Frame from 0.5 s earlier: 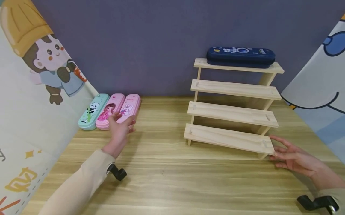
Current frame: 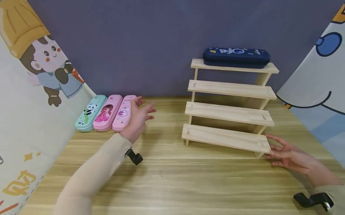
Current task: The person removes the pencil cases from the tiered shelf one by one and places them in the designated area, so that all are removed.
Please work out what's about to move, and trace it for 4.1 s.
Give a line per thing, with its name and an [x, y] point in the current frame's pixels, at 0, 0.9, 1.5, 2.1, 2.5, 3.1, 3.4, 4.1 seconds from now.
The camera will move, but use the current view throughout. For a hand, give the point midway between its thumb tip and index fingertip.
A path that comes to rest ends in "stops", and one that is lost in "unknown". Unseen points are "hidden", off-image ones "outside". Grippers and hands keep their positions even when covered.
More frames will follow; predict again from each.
navy astronaut pencil case: [236, 57] [236, 57] [236, 57] [245, 62] [247, 62] [249, 64] stops
left hand: [149, 100] [194, 62] [208, 58] [214, 63] [218, 66] [227, 67] [231, 68] [233, 69]
right hand: [273, 144] [274, 144] [273, 144] [273, 152] stops

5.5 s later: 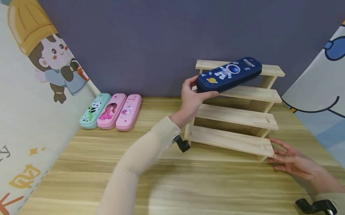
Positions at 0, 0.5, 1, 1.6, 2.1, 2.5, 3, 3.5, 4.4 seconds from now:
navy astronaut pencil case: [229, 75] [209, 75] [191, 75] [172, 81] [164, 90] [158, 100] [153, 108] [150, 112] [148, 111]
left hand: [209, 82] [191, 86] [175, 92] [158, 97] [152, 106] [148, 115] [144, 122] [142, 125] [141, 122]

